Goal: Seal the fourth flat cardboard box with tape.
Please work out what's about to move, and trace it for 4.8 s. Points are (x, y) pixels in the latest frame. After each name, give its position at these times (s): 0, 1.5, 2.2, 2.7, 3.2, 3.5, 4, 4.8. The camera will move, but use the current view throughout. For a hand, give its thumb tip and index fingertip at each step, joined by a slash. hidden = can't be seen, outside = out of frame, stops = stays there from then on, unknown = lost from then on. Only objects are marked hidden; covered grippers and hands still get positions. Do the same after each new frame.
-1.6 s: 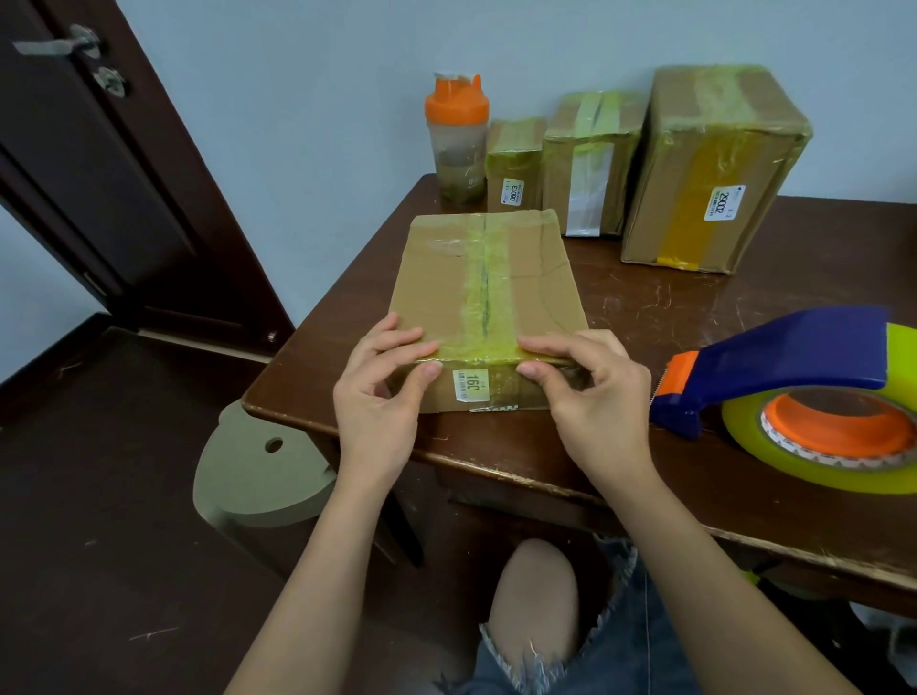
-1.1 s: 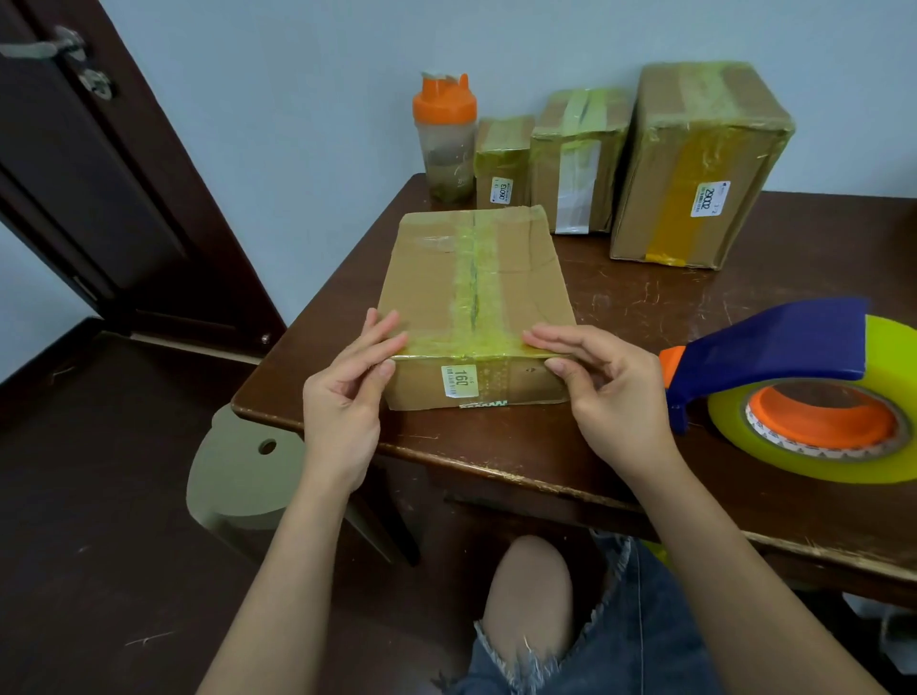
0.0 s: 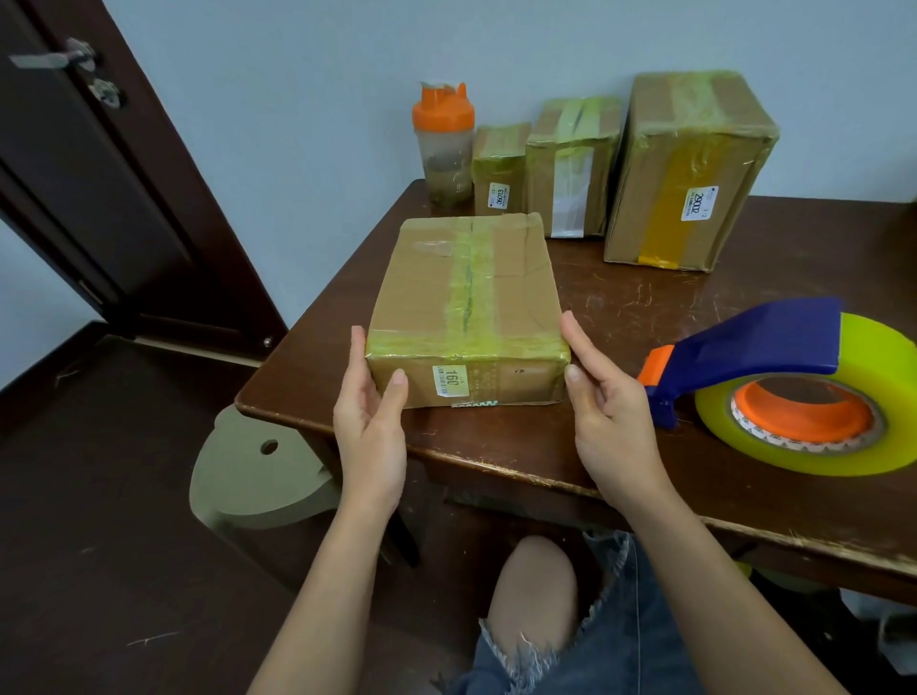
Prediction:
flat taped cardboard box: (467, 310) (464, 304) (414, 332) (416, 329) (470, 344) (507, 327) (515, 328) (566, 324)
blue tape dispenser with yellow roll: (785, 383) (785, 383) (785, 383) (785, 383) (785, 383) (785, 383) (785, 383) (757, 402)
left hand: (397, 373)/(357, 324) (369, 361)/(360, 335) (494, 389)/(462, 356) (422, 400)/(424, 351) (449, 344)/(453, 339) (464, 379)/(462, 355) (430, 366)/(448, 357) (615, 392)/(633, 331)
right hand: (564, 372)/(569, 308) (540, 371)/(555, 324) (536, 321)/(511, 338) (496, 346)/(506, 339) (528, 348)/(523, 322) (554, 374)/(545, 335) (561, 357)/(560, 361) (691, 401)/(683, 335)

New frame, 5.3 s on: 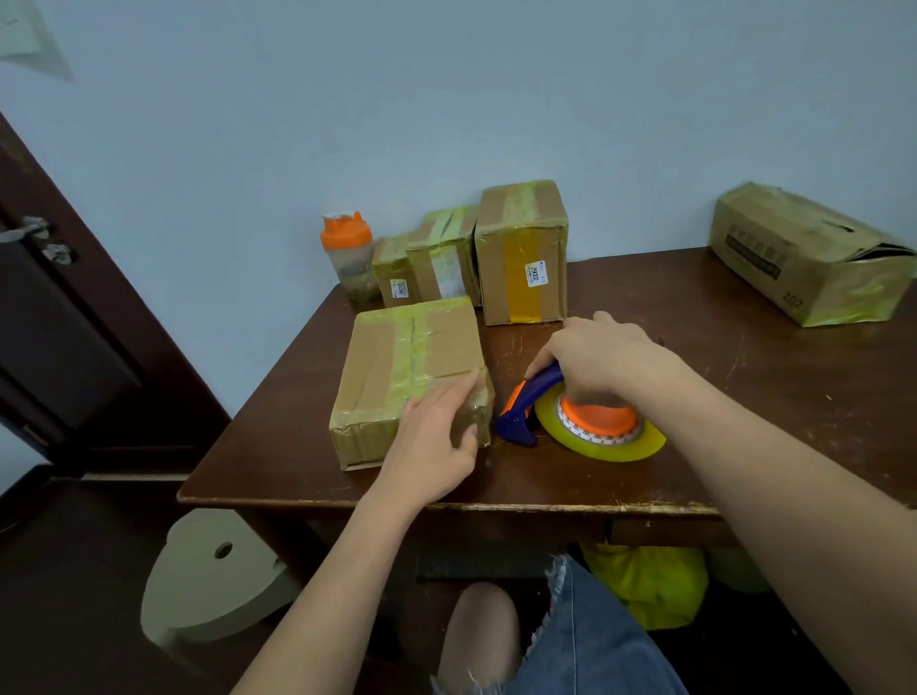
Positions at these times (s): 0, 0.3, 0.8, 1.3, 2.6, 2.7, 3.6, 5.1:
blue tape dispenser with yellow roll: (587, 408) (584, 410) (567, 355) (526, 361) (544, 377) (559, 381) (548, 387) (524, 400)
left hand: (476, 424)/(477, 363) (456, 402)/(459, 358) (438, 352)/(465, 373) (402, 366)/(415, 371) (303, 374)/(298, 395) (293, 376)/(291, 398) (304, 412)/(305, 429) (360, 451)/(373, 406)
right hand: (565, 383)/(516, 371) (560, 385)/(509, 373) (584, 328)/(494, 306) (534, 334)/(451, 310) (548, 376)/(493, 326) (556, 377)/(500, 331) (543, 381)/(484, 345) (534, 388)/(469, 351)

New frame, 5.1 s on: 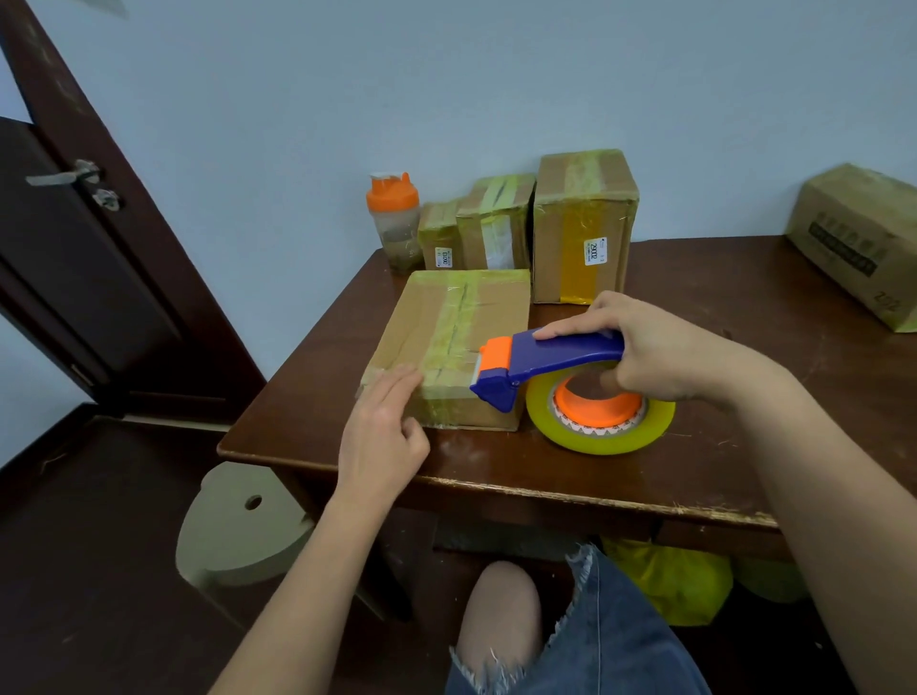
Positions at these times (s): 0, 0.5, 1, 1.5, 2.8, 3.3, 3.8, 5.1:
flat taped cardboard box: (454, 344) (452, 342) (447, 338) (457, 338) (457, 335) (453, 335) (453, 339) (403, 368)
blue tape dispenser with yellow roll: (583, 387) (581, 388) (560, 400) (590, 406) (649, 413) (642, 418) (634, 396) (634, 396)
left hand: (401, 422)/(417, 378) (433, 438)/(451, 379) (424, 425)/(449, 360) (431, 431)/(456, 369) (491, 411)/(497, 367) (479, 414)/(498, 367) (431, 375)/(428, 331) (318, 393)/(322, 426)
right hand: (594, 375)/(530, 329) (595, 380)/(535, 330) (561, 399)/(498, 329) (585, 425)/(523, 330) (633, 388)/(549, 346) (608, 383)/(564, 378) (564, 442)/(543, 353) (497, 391)/(495, 393)

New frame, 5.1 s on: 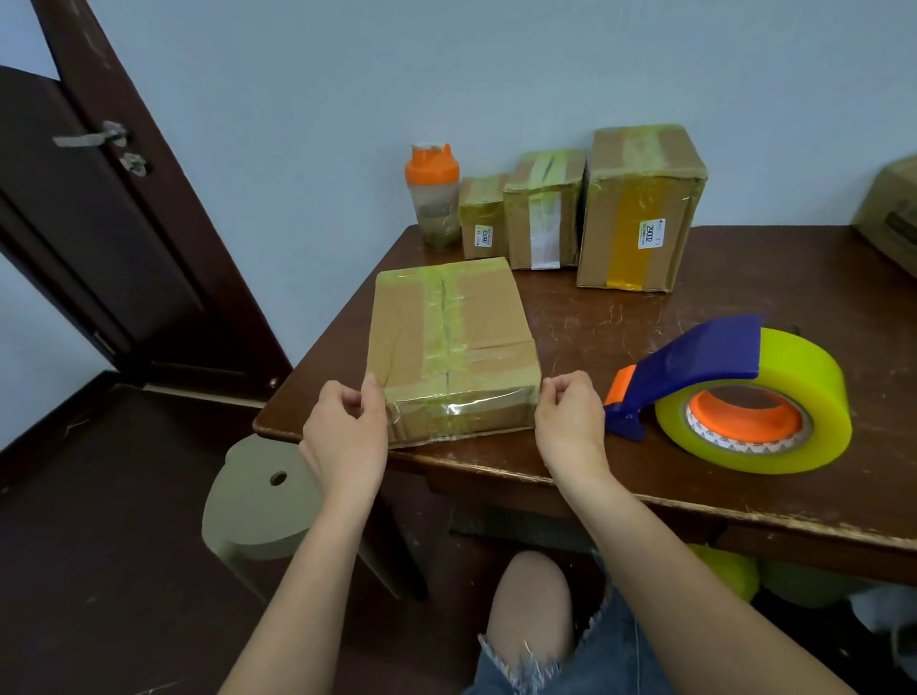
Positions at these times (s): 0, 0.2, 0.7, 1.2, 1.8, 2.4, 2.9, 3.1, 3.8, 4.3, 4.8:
left hand: (363, 372)/(366, 406) (362, 372)/(360, 367) (418, 395)/(419, 373) (422, 397)/(420, 381) (435, 393)/(428, 373) (393, 404)/(403, 374) (381, 406)/(400, 367) (367, 436)/(398, 370) (392, 421)/(397, 384) (418, 383)/(420, 373) (418, 384)/(430, 375)
right hand: (549, 378)/(546, 380) (564, 389)/(562, 352) (481, 389)/(468, 371) (476, 385)/(473, 376) (473, 388)/(475, 372) (524, 389)/(504, 360) (541, 388)/(504, 358) (568, 406)/(502, 357) (531, 393)/(507, 363) (472, 380)/(463, 366) (443, 375)/(438, 367)

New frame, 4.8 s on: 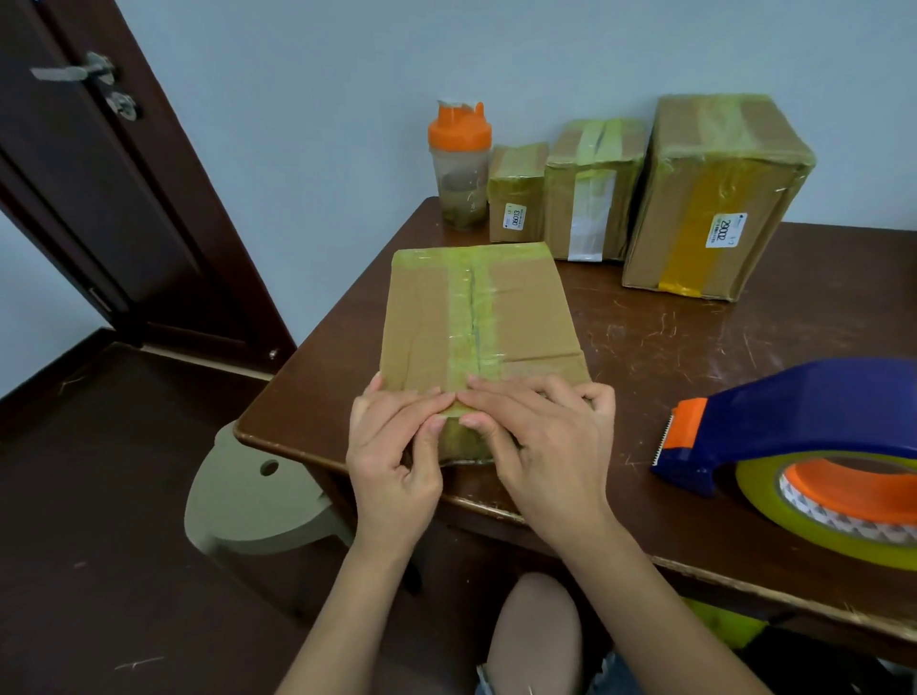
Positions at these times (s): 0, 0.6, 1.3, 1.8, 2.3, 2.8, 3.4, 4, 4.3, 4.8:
flat taped cardboard box: (480, 344) (480, 344) (476, 344) (478, 344) (490, 336) (490, 335) (552, 118) outside outside outside
left hand: (432, 405)/(448, 394) (444, 407)/(442, 392) (419, 397)/(425, 394) (400, 392)/(395, 360) (421, 371)/(394, 337) (382, 352)/(392, 332) (371, 229)/(363, 159) outside outside outside/(840, 234)
right hand: (466, 399)/(458, 386) (474, 399)/(466, 389) (524, 393)/(521, 384) (566, 384)/(548, 352) (562, 362)/(584, 314) (611, 353)/(594, 325) (831, 149)/(834, 75) outside outside outside

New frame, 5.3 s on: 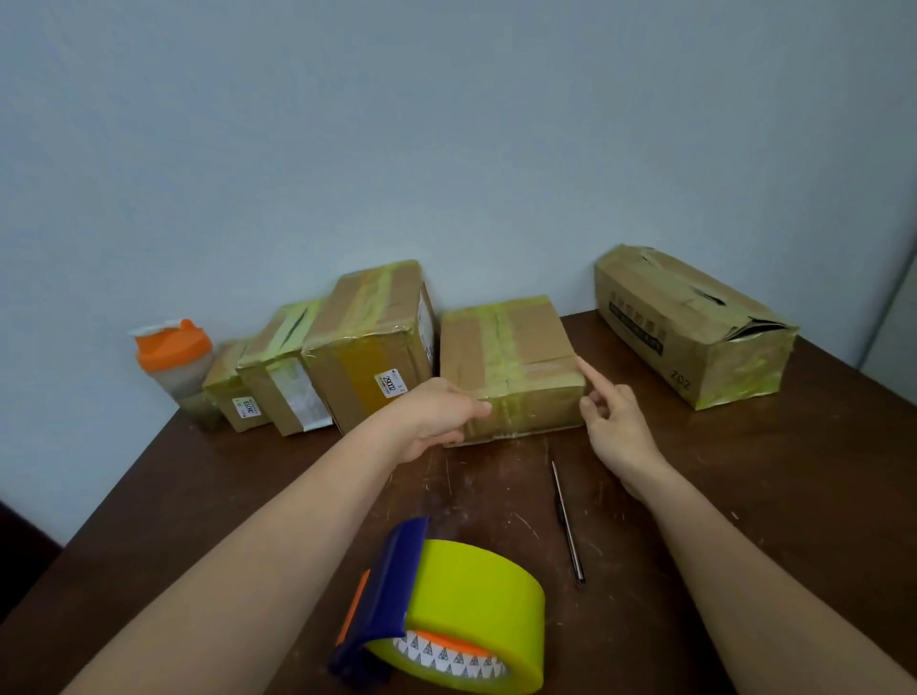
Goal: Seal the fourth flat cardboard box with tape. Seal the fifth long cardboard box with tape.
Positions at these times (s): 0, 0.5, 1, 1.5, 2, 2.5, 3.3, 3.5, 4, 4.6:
long printed cardboard box: (692, 324) (692, 324) (689, 320) (675, 343) (605, 248) (270, 309) (158, 588) (169, 603) (187, 616) (209, 605)
left hand: (487, 409)/(468, 399) (559, 384)/(568, 369) (658, 351)/(647, 344) (580, 339)/(582, 345) (433, 323)/(430, 318) outside outside outside outside outside
right hand: (585, 397)/(580, 354) (690, 404)/(774, 388) (683, 369)/(815, 326) (691, 390)/(835, 348) (633, 338)/(812, 261) (305, 430)/(431, 262) (194, 539)/(231, 461) (216, 548)/(243, 485) (228, 564)/(273, 504) (242, 506)/(285, 489)

